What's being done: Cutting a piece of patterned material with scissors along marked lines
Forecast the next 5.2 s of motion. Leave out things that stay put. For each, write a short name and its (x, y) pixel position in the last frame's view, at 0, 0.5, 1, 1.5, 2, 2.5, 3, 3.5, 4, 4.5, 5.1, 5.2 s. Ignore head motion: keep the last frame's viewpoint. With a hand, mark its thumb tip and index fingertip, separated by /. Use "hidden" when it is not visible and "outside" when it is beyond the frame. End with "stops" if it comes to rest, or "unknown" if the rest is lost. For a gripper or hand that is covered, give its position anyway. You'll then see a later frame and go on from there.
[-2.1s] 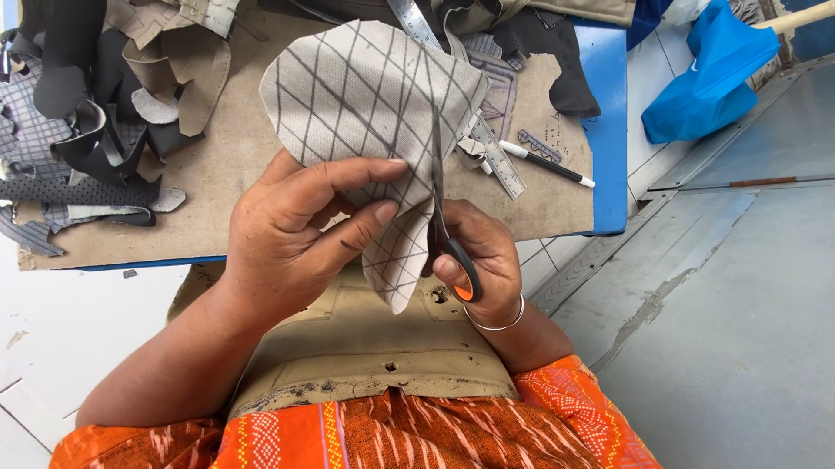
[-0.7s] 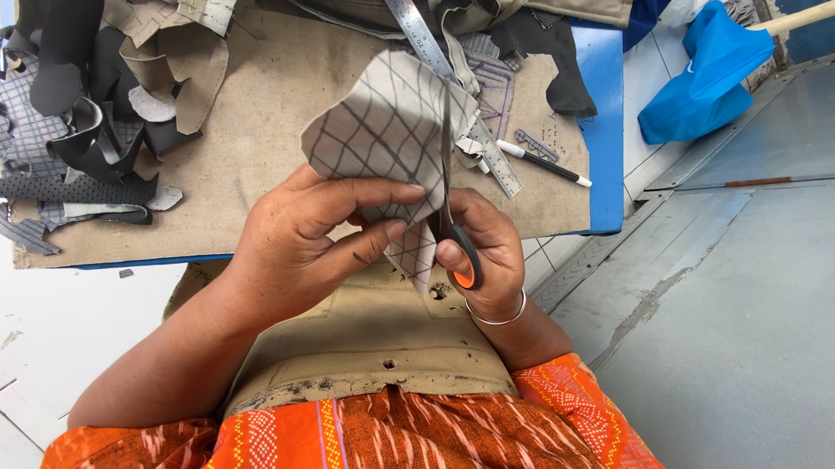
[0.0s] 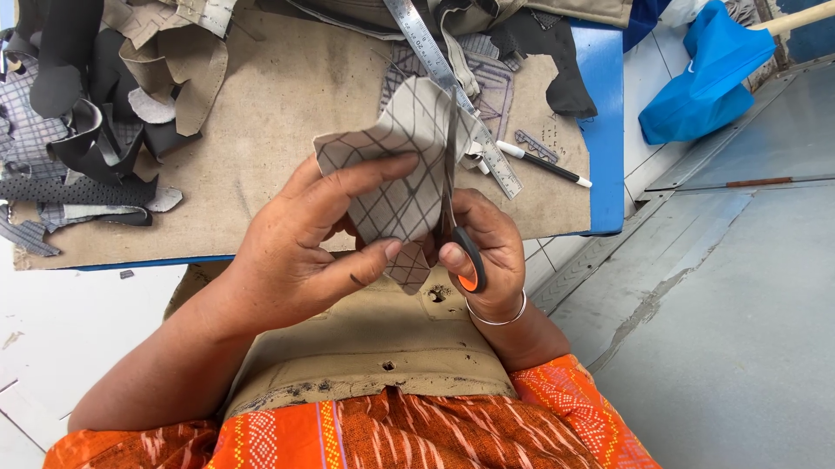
black and orange scissors: (449, 211) (449, 215) (447, 214) (440, 216) (485, 168) (443, 159) (417, 225) (408, 222) (401, 221) (394, 220) stops
light grey fabric piece with crosshatch lines: (394, 169) (392, 184) (384, 177) (373, 187) (415, 116) (354, 135) (332, 106) (338, 110) (337, 108) (339, 110) (333, 117) (333, 118)
left hand: (395, 242)/(403, 164) (384, 268)/(407, 176) (371, 276)/(395, 177) (358, 284)/(388, 190) (382, 281)/(407, 169) (356, 192)/(336, 107) (352, 157)/(308, 74) (361, 172)/(318, 78) (352, 164)/(323, 81) (356, 161)/(334, 100) (367, 178)/(295, 71) (366, 181)/(297, 75)
right hand: (447, 249)/(433, 209) (447, 259)/(429, 221) (455, 265)/(437, 235) (453, 268)/(430, 235) (494, 221)/(463, 190) (441, 201)/(417, 158) (430, 272)/(395, 228) (409, 265)/(386, 224) (404, 268)/(380, 226) (395, 265)/(375, 224) (398, 265)/(380, 229) (400, 263)/(381, 229)

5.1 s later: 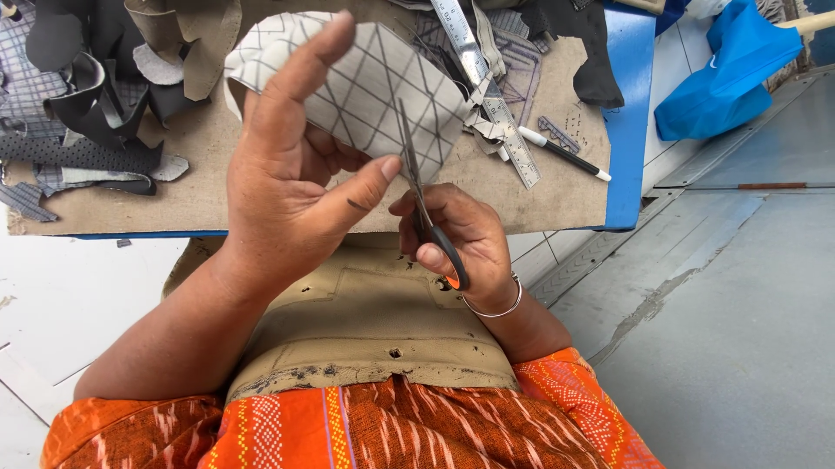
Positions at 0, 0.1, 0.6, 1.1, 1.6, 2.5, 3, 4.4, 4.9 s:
black and orange scissors: (419, 203) (418, 201) (420, 202) (416, 218) (413, 222) (418, 217) (418, 218) (426, 174) (419, 183)
light grey fabric piece with crosshatch lines: (365, 89) (365, 89) (361, 94) (361, 113) (361, 117) (336, 106) (342, 117) (358, 72) (364, 83)
left hand: (396, 158)/(329, 34) (394, 161)/(331, 38) (397, 175)/(351, 38) (383, 217)/(384, 52) (387, 232)/(390, 61) (339, 153)/(315, 36) (361, 194)/(331, 46) (382, 140)/(342, 60) (378, 147)/(338, 67)
right hand: (421, 252)/(401, 212) (423, 249)/(402, 212) (422, 250)/(401, 216) (431, 270)/(414, 236) (424, 274)/(408, 237) (426, 267)/(410, 228) (439, 272)/(403, 234) (434, 223)/(401, 183) (426, 231)/(391, 199)

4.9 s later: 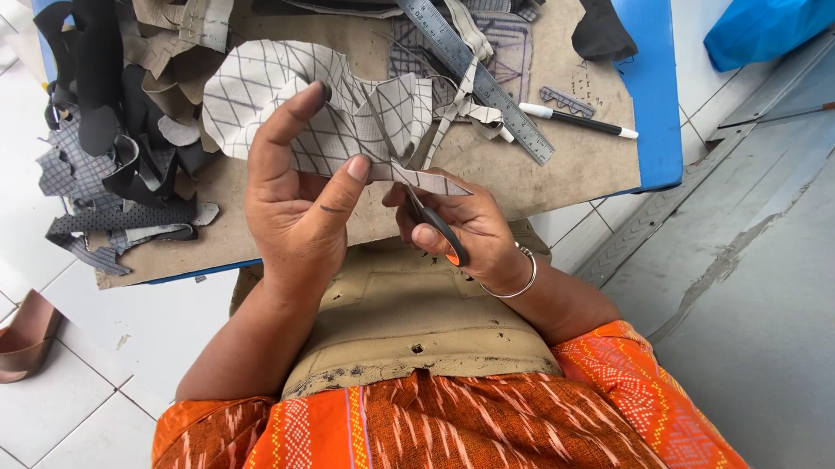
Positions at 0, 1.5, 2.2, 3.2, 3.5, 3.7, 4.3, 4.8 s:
black and orange scissors: (408, 186) (414, 179) (412, 202) (412, 205) (410, 203) (411, 202) (409, 212) (403, 205)
light grey fabric piece with crosshatch lines: (331, 107) (311, 103) (304, 109) (310, 110) (312, 109) (314, 104) (334, 127) (336, 131)
left hand: (357, 162)/(307, 98) (361, 174)/(327, 119) (349, 182)/(328, 85) (356, 198)/(321, 62) (366, 201)/(287, 39) (338, 168)/(291, 63) (369, 205)/(324, 78) (380, 216)/(308, 62)
right hand: (419, 232)/(389, 206) (431, 235)/(410, 199) (430, 253)/(412, 211) (431, 251)/(415, 220) (426, 249)/(409, 216) (426, 247)/(414, 211) (422, 251)/(402, 220) (421, 248)/(403, 213)

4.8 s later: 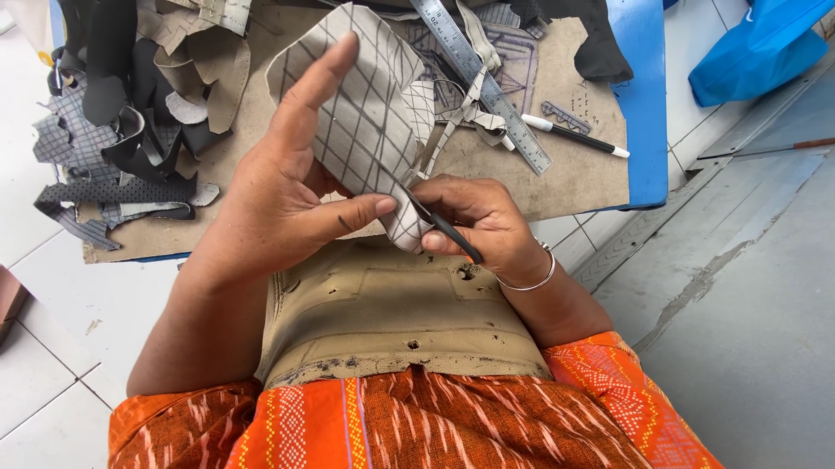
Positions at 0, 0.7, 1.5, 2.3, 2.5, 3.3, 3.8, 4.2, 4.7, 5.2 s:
black and orange scissors: (412, 199) (420, 176) (416, 177) (428, 176) (431, 173) (413, 182) (411, 197) (411, 201) (411, 193) (422, 171)
light grey fabric piece with crosshatch lines: (361, 117) (369, 116) (369, 108) (382, 109) (386, 113) (370, 122) (371, 128) (377, 133) (378, 133) (385, 116)
left hand: (395, 204)/(341, 48) (382, 167)/(345, 88) (374, 161)/(343, 123) (402, 176)/(372, 140) (407, 180)/(381, 145) (363, 169)/(335, 76) (366, 178)/(343, 77) (374, 186)/(350, 85) (383, 181)/(341, 66) (375, 155)/(358, 99)
right hand: (427, 242)/(410, 207) (433, 225)/(413, 196) (430, 227)/(412, 194) (428, 216)/(417, 186) (430, 211)/(424, 190) (435, 234)/(417, 198) (428, 242)/(405, 206) (429, 245)/(408, 212) (428, 238)/(407, 201) (434, 221)/(412, 190)

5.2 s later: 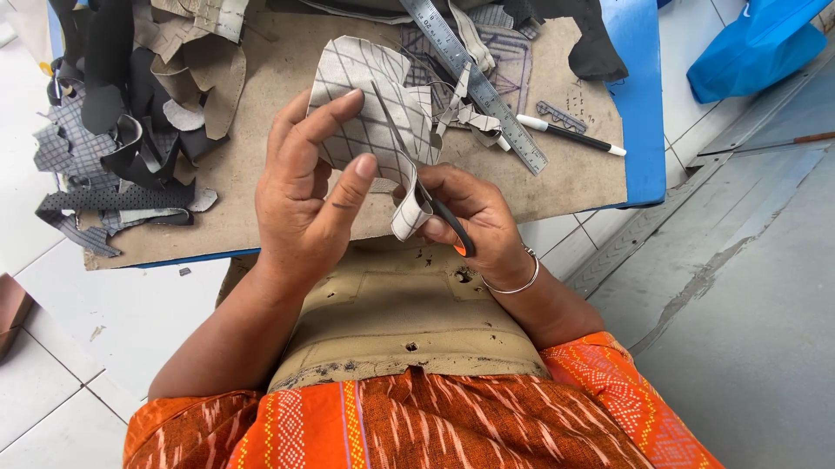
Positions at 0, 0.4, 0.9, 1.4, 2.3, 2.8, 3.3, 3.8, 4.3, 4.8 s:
black and orange scissors: (414, 173) (412, 176) (415, 175) (422, 175) (423, 194) (419, 172) (403, 169) (398, 169) (396, 171) (406, 161)
light grey fabric piece with crosshatch lines: (374, 120) (373, 127) (382, 137) (385, 147) (371, 159) (379, 147) (382, 154) stops
left hand: (366, 159)/(347, 104) (370, 163)/(340, 109) (382, 172)/(357, 123) (382, 179)/(349, 112) (374, 202)/(381, 102) (372, 160)/(349, 66) (360, 134)/(358, 145) (361, 137)/(364, 146) (356, 130)/(362, 141) (373, 159)/(377, 163)
right hand: (427, 223)/(405, 193) (427, 228)/(408, 176) (420, 222)/(408, 187) (432, 231)/(426, 186) (439, 239)/(424, 204) (436, 217)/(419, 190) (413, 209)/(401, 187) (405, 204)/(395, 178) (408, 204)/(397, 179) (418, 192)/(407, 168)

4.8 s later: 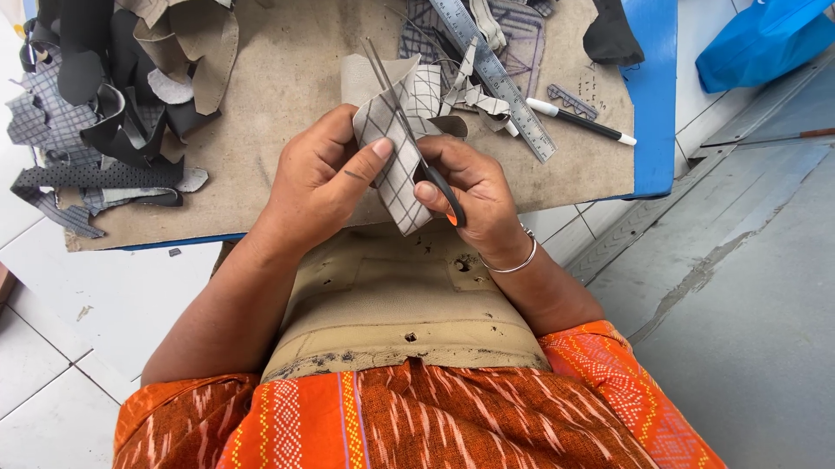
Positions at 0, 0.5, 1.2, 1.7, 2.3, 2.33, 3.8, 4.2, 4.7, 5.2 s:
black and orange scissors: (412, 145) (414, 158) (429, 142) (431, 160) (425, 122) (424, 122) (409, 140) (414, 135) (407, 148) (408, 157)
light grey fabric piece with crosshatch lines: (391, 138) (382, 133) (384, 121) (393, 122) (379, 93) (379, 93) (378, 87) (380, 93) stops
left hand: (378, 141)/(382, 146) (371, 131)/(372, 137) (379, 140)/(379, 146) (366, 128)/(337, 159) (386, 177)/(383, 165) (389, 173)/(388, 162) (367, 110)/(370, 130) (374, 121)/(371, 143) (358, 125)/(361, 142) (365, 127)/(353, 148)
right hand: (424, 178)/(413, 152) (421, 200)/(404, 170) (442, 185)/(427, 163) (445, 200)/(426, 176) (434, 164)/(417, 144) (434, 164)/(416, 144) (414, 181)/(403, 158) (418, 180)/(406, 155) (418, 194)/(402, 165) (420, 202)/(407, 176)

